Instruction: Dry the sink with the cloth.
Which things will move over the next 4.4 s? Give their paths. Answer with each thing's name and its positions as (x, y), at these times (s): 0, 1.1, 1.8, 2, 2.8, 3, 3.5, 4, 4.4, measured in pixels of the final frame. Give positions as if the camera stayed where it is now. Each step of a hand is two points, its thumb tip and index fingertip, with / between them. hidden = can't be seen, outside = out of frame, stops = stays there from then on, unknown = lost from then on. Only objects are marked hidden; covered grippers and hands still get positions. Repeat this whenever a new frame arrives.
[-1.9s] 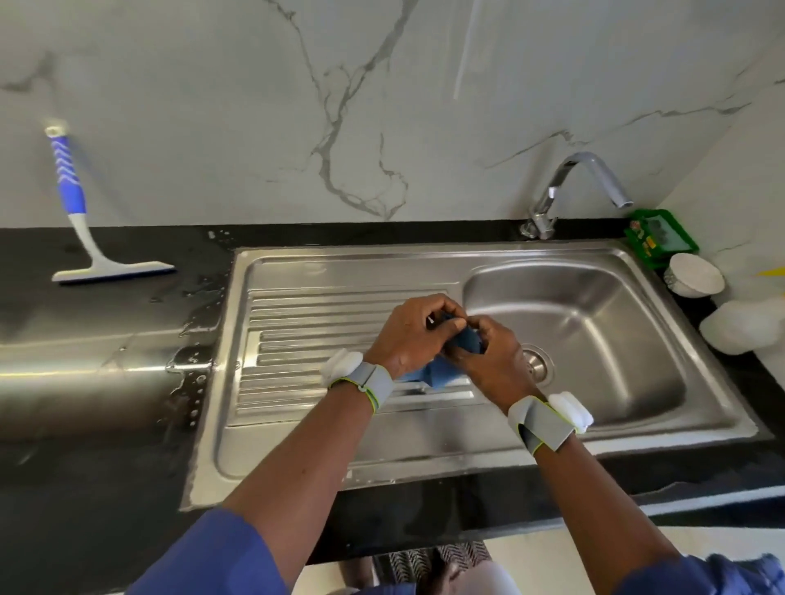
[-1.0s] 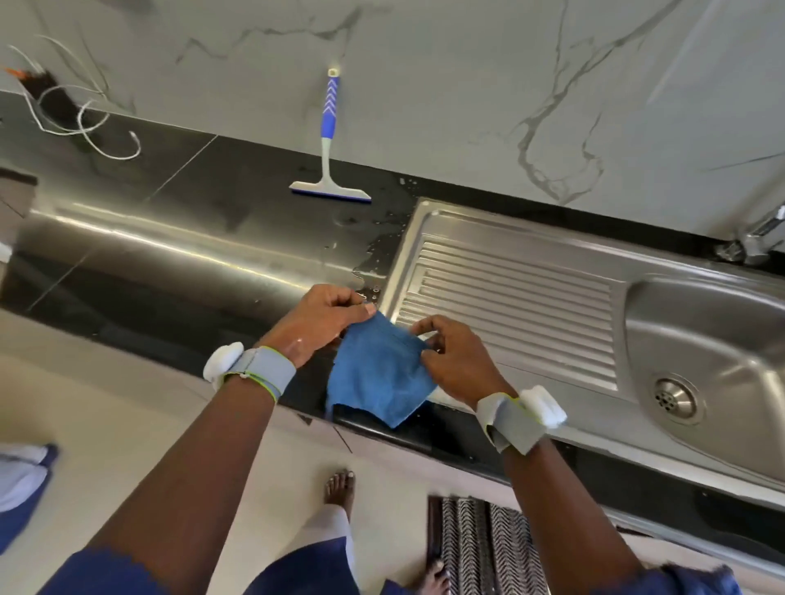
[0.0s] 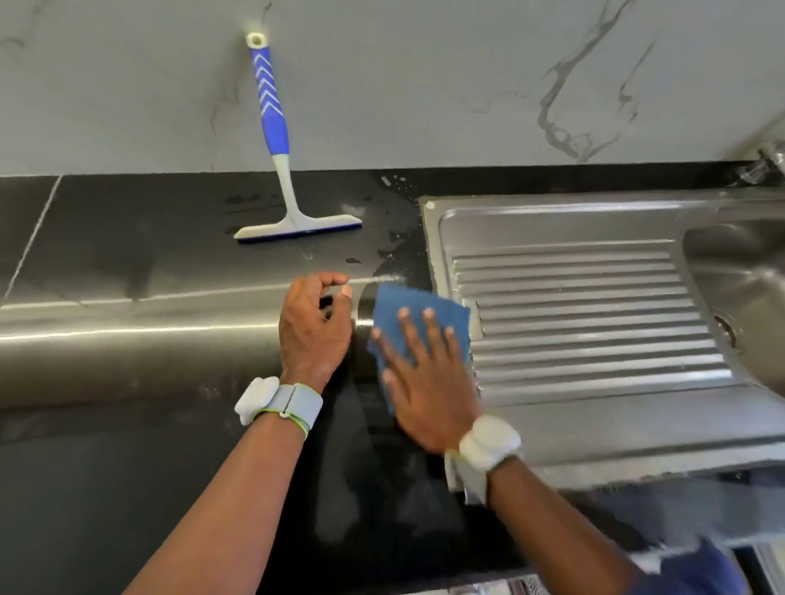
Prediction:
blue cloth: (420, 325) (394, 245) (308, 216) (311, 187) (461, 197) (418, 195) (349, 187) (433, 186) (426, 190)
blue and white squeegee: (280, 153) (280, 153) (210, 94) (217, 105) (255, 133) (232, 132) (239, 141) (281, 146) (278, 146)
left hand: (342, 288)/(346, 280) (321, 248)/(316, 245) (243, 126)/(246, 124) (250, 135)/(254, 134) (280, 162)/(285, 161) (261, 159)/(267, 158) (265, 165)/(272, 165) (296, 166)/(306, 172) (298, 167)/(288, 168)
right hand: (388, 377)/(383, 334) (366, 272)/(366, 238) (301, 255)/(284, 223) (312, 211)/(300, 186) (410, 208)/(423, 183) (365, 215)/(370, 179) (345, 218)/(335, 190) (411, 209)/(409, 185) (409, 208)/(405, 186)

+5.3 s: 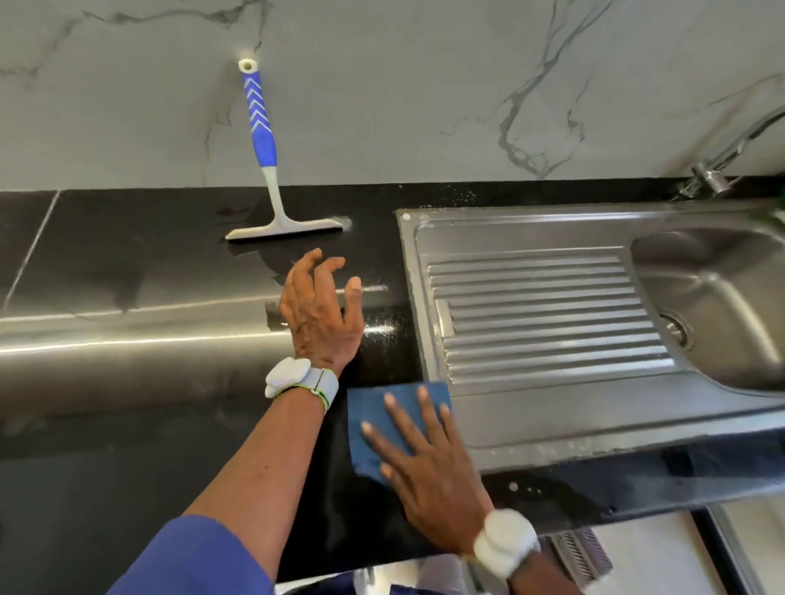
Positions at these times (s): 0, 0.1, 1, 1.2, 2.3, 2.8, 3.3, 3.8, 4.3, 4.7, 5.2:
blue cloth: (392, 423) (436, 421) (577, 442) (645, 478) outside outside outside outside (728, 230) (771, 201) (739, 194)
left hand: (350, 281)/(339, 266) (365, 296)/(358, 284) (540, 388)/(533, 382) (613, 406)/(596, 397) outside outside (783, 357)/(765, 349) (686, 276)/(669, 261) (650, 251)/(629, 229) (655, 249)/(628, 229) (658, 247)/(627, 229)
right hand: (386, 462)/(371, 417) (428, 447)/(420, 403) (565, 476)/(548, 437) (639, 523)/(615, 480) outside outside outside (772, 302)/(779, 266) (745, 201)/(751, 175) (730, 204)/(742, 190) (706, 199)/(695, 189)

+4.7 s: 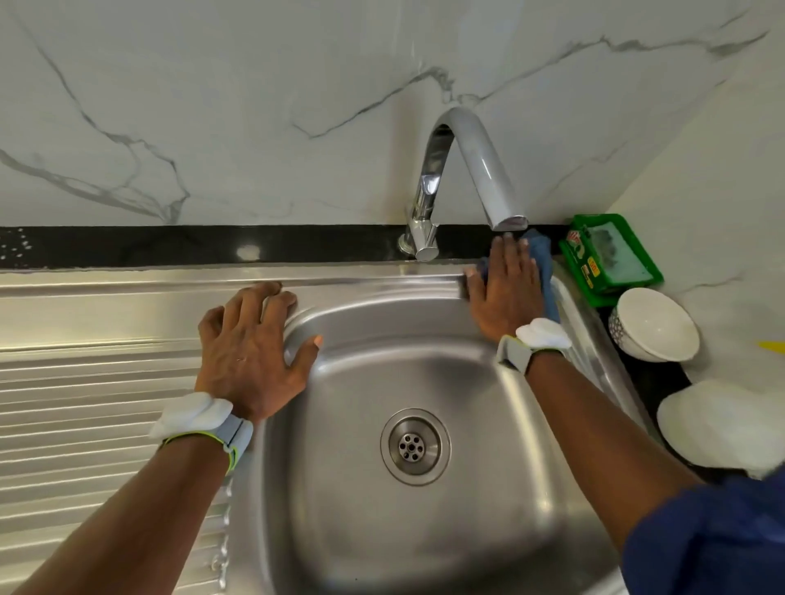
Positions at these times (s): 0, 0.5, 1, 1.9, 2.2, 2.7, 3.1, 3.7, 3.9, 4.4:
blue cloth: (534, 261) (475, 253) (491, 243) (385, 285) (375, 255) (186, 246) (218, 240) (196, 322) (113, 353) outside
left hand: (315, 341)/(289, 304) (316, 338)/(287, 305) (315, 336)/(286, 307) (303, 322)/(272, 302) (283, 310)/(260, 294) (112, 327)/(58, 307) (115, 321)/(75, 300) (45, 348)/(1, 326) outside outside
right hand: (479, 265)/(505, 243) (427, 258)/(428, 242) (456, 249)/(460, 240) (373, 333)/(381, 288) (349, 254)/(388, 229) (163, 278)/(159, 242) (187, 270)/(185, 232) (168, 347)/(176, 299) (125, 395)/(107, 352) outside

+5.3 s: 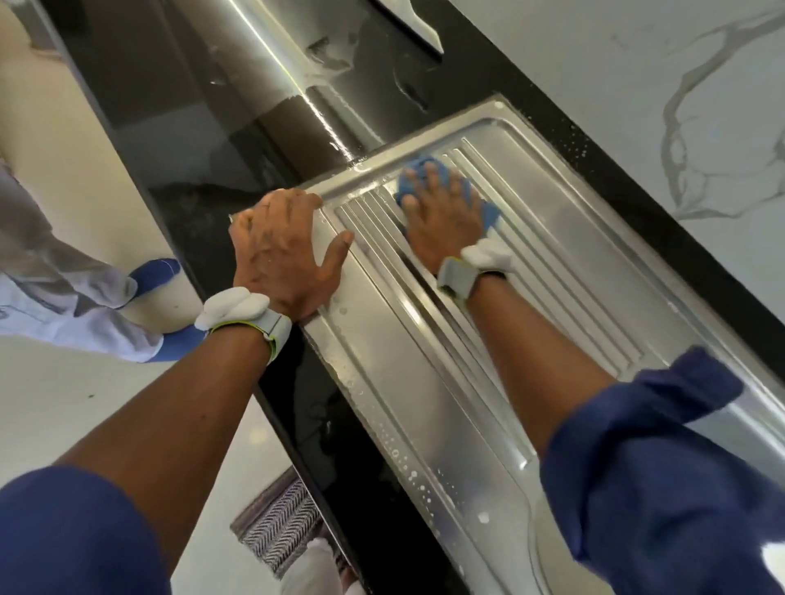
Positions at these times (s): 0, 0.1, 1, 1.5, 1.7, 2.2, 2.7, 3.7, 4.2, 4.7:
blue cloth: (442, 190) (393, 225) (437, 356) (448, 333) (586, 307) (581, 319) (467, 359) (618, 408) (572, 437) (601, 409)
left hand: (345, 233)/(317, 208) (341, 230)/(315, 208) (344, 230)/(318, 212) (349, 234)/(321, 217) (350, 234)/(321, 216) (353, 236)/(324, 216) (351, 236)/(327, 220) (649, 359)/(636, 338) (677, 369)/(666, 332) (676, 371)/(668, 333)
right hand: (413, 202)/(417, 171) (364, 260)/(358, 224) (415, 397)/(407, 348) (436, 370)/(433, 326) (552, 329)/(578, 296) (556, 335)/(565, 303) (454, 415)/(455, 364) (628, 396)/(587, 398) (594, 420)/(568, 451) (576, 438)/(585, 411)

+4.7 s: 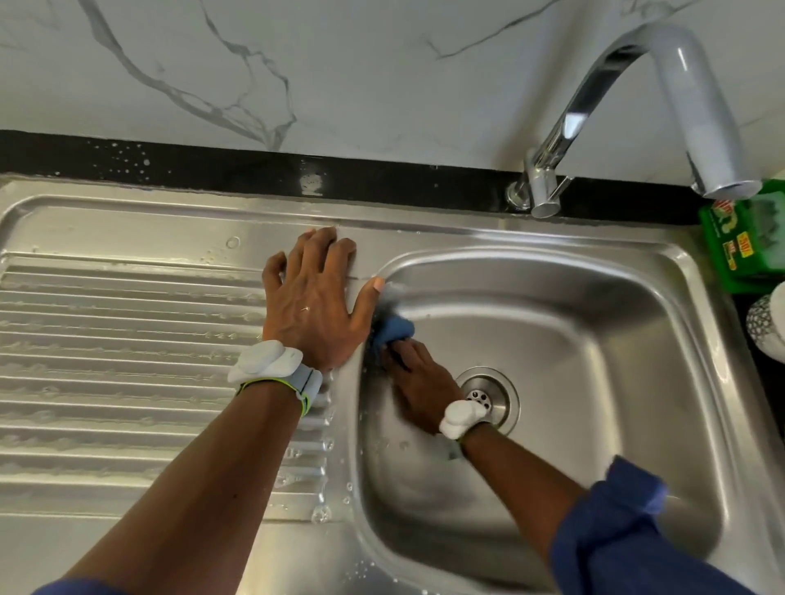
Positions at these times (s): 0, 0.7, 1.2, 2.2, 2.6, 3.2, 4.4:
blue cloth: (391, 332) (590, 303) (472, 292) (519, 366) (454, 389) (416, 448) (642, 53)
right hand: (395, 374)/(385, 345) (557, 310)/(571, 304) (497, 314)/(491, 310) (523, 365)/(531, 336) (464, 391)/(449, 355) (425, 433)/(407, 405) (629, 90)/(653, 47)

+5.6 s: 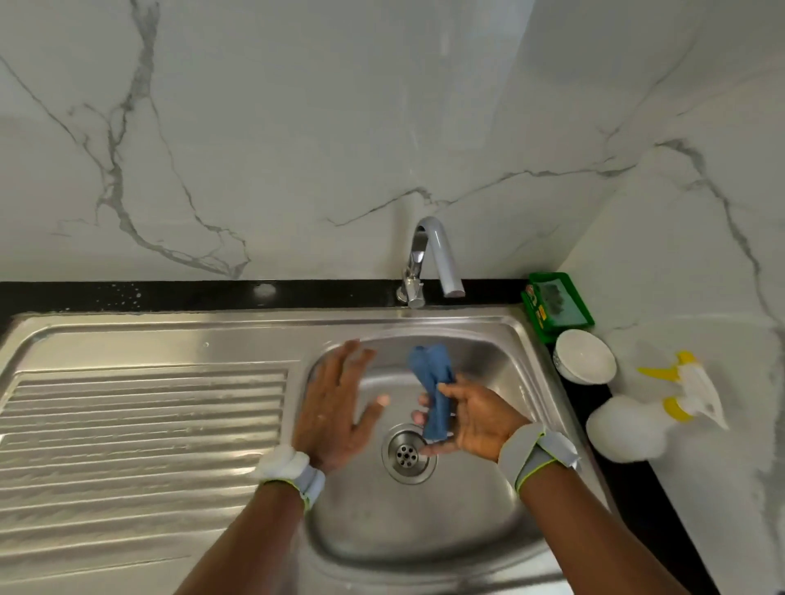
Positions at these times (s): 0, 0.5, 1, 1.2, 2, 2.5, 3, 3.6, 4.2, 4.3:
blue cloth: (433, 388) (441, 415) (437, 423) (436, 426) (431, 438) (425, 420) (419, 403) (439, 431) (420, 474) (411, 477)
left hand: (388, 398)/(377, 352) (442, 411)/(426, 410) (414, 415)/(408, 441) (399, 420)/(417, 440) (422, 420)/(408, 438) (406, 390)/(426, 408) (408, 398)/(406, 383) (413, 406)/(412, 388) (393, 409)/(391, 412) (388, 417)/(387, 422)
right hand: (438, 397)/(426, 382) (438, 397)/(441, 419) (416, 400)/(423, 436) (409, 403)/(407, 438) (421, 425)/(435, 439) (416, 363)/(432, 400) (428, 393)/(434, 401) (445, 396)/(435, 398) (429, 429)/(417, 424) (426, 422)/(415, 423)

